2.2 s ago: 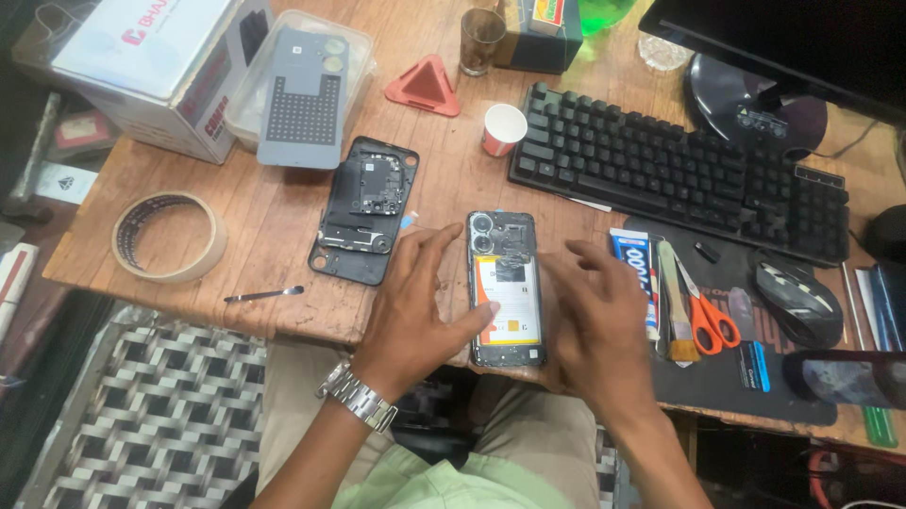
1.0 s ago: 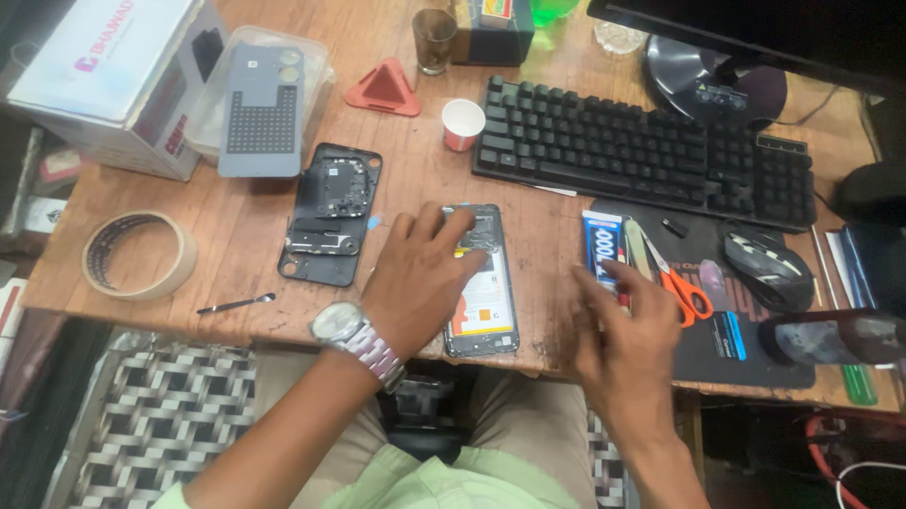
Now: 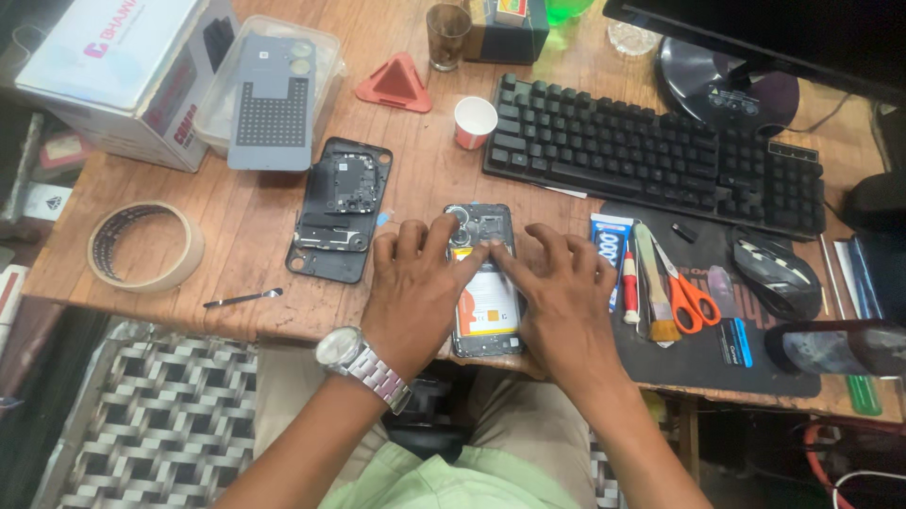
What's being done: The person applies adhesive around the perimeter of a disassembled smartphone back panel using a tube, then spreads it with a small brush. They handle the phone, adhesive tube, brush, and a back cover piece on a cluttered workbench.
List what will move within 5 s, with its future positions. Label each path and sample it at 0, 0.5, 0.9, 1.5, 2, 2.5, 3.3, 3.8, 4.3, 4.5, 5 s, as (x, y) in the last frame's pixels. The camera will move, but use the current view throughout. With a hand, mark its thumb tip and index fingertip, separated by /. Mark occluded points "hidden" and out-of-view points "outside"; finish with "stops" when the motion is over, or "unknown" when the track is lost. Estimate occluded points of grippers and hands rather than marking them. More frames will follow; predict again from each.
left hand: (452, 281)/(482, 243) (454, 283)/(476, 250) (489, 259)/(479, 253) (480, 225)/(485, 216) (478, 227)/(487, 223) (477, 226)/(492, 224) (473, 234)/(486, 235) stops
right hand: (541, 304)/(496, 251) (555, 288)/(529, 246) (553, 276)/(539, 246) (543, 262)/(530, 236) (538, 282)/(508, 248) (531, 276)/(507, 245) (533, 278)/(506, 248) (525, 272)/(507, 242) (519, 266)/(508, 245) (518, 263)/(508, 242) (536, 262)/(523, 240)

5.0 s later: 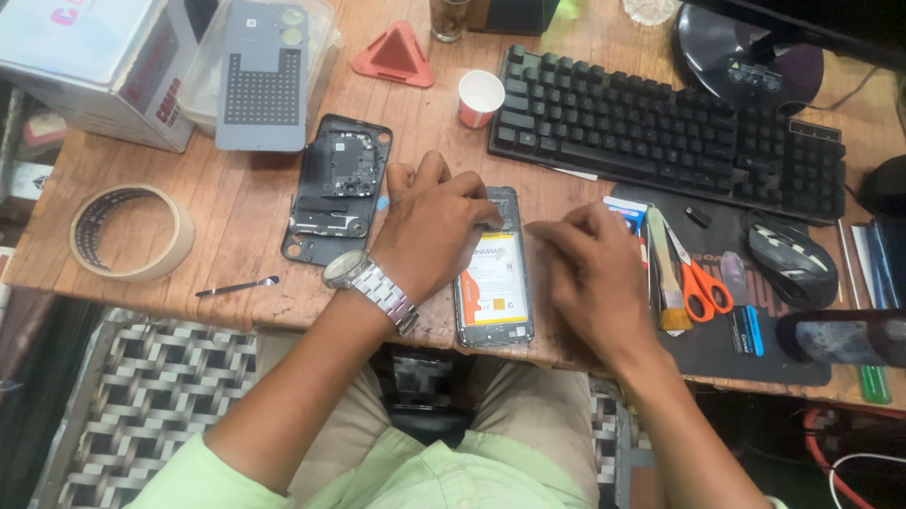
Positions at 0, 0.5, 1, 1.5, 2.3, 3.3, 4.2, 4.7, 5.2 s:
left hand: (477, 229)/(495, 228) (478, 228)/(495, 229) (480, 229)/(499, 216) (495, 220)/(488, 209) (487, 275)/(491, 261) (492, 287)/(493, 258) (504, 301)/(491, 253) (505, 305)/(492, 256) (500, 311)/(489, 262)
right hand: (548, 254)/(534, 231) (532, 259)/(519, 232) (531, 257)/(517, 233) (547, 251)/(537, 216) (544, 276)/(511, 238) (542, 267)/(514, 236) (532, 260)/(491, 214) (538, 267)/(497, 221) (684, 263)/(693, 232)

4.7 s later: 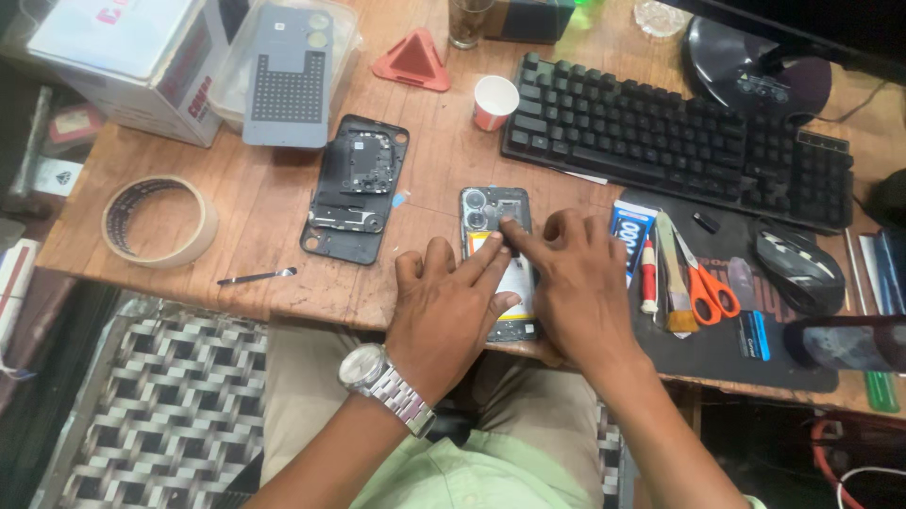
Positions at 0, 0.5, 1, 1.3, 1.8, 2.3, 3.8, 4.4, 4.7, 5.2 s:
small green-handled brush: (674, 274) (674, 274) (674, 274) (675, 259) (707, 210) (492, 212) outside (509, 203) (479, 200) (484, 218)
thin flat metal pry blade: hidden hidden hidden hidden hidden hidden (711, 255) (675, 265) stops
left hand: (514, 300)/(502, 254) (509, 306)/(499, 259) (525, 334)/(495, 261) (523, 331)/(495, 262) (525, 326)/(494, 264) (518, 323)/(488, 264) (699, 273)/(693, 249) (457, 306)/(443, 271) (490, 357)/(448, 266) (484, 351)/(451, 272)
right hand: (546, 266)/(507, 220) (687, 264)/(697, 233) (685, 273)/(697, 262) (678, 272)/(688, 273) (680, 239)/(686, 227) (527, 221)/(517, 203) (846, 261)/(872, 259) (543, 234)/(525, 210) (538, 225)/(518, 206) (539, 238)/(526, 227)

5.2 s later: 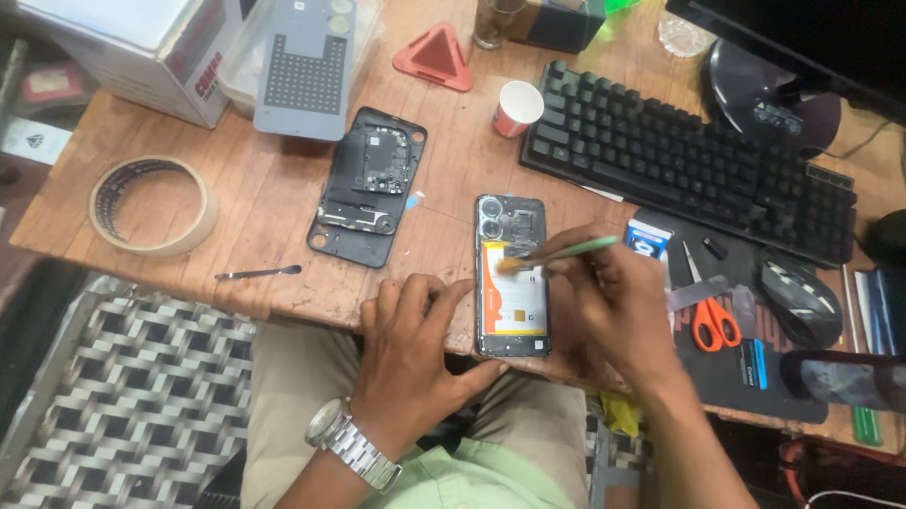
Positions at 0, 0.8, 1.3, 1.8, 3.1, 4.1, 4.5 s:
small green-handled brush: (556, 254) (575, 304) (586, 329) (601, 305) (566, 206) (545, 207) (663, 215)
right hand: (565, 256)/(552, 243) (572, 320)/(566, 300) (591, 324)/(583, 313) (593, 307)/(583, 293) (559, 214)/(551, 207) (555, 213)/(534, 201) (656, 222)/(661, 204)

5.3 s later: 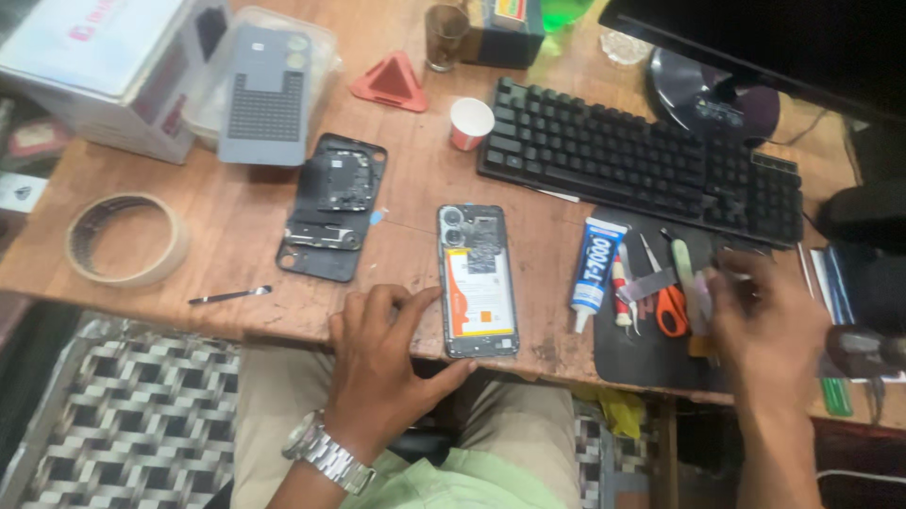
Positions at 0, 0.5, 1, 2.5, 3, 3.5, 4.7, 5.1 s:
opened smartphone with exposed battery: (477, 280) (477, 280) (477, 280) (477, 280) (477, 280) (477, 280) (464, 258) (433, 235)
grey phone back panel: (266, 95) (266, 95) (266, 95) (266, 95) (266, 95) (274, 75) (241, 57) (359, 218)
left hand: (466, 367)/(434, 292) (467, 370)/(436, 292) (468, 372)/(436, 295) (395, 323)/(365, 256) (291, 185)/(269, 130) (279, 152)/(275, 138) (234, 116)/(180, 71) (351, 304)/(330, 243)
right hand: (716, 273)/(731, 256) (719, 302)/(733, 283) (598, 320)/(604, 294) (525, 351)/(551, 299) (542, 352)/(562, 303) (545, 350)/(562, 306) (442, 337)/(506, 258) (426, 316)/(473, 238)

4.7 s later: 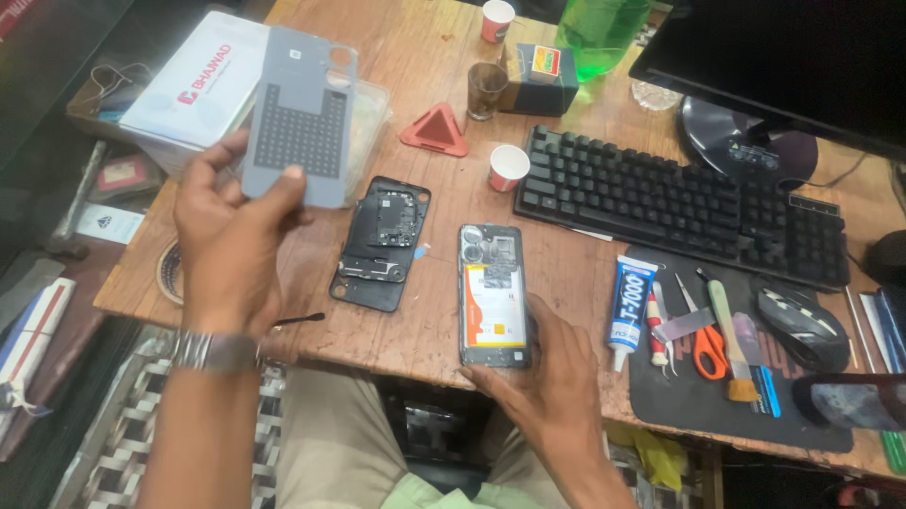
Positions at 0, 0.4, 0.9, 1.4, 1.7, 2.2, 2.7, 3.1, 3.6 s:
opened smartphone with exposed battery: (493, 296) (463, 274) (453, 268) stops
grey phone back panel: (300, 119) (395, 261) (530, 377) (542, 381) (536, 380) (533, 392) (526, 387) stops
thin flat metal pry blade: (685, 324) (685, 324) (685, 324) (677, 327) (640, 353) (583, 377) (544, 357) stops
left hand: (295, 172)/(253, 135) (389, 339)/(371, 282) (524, 430)/(485, 359) (512, 411)/(490, 383) (512, 417)/(499, 362) (512, 424)/(514, 349) (519, 426)/(510, 334) stops
right hand: (471, 373)/(533, 297) (455, 352)/(501, 278) (714, 366)/(718, 336) (691, 339)/(685, 313) (651, 349)/(667, 315) (557, 381)/(562, 352) (551, 395)/(537, 333) stops

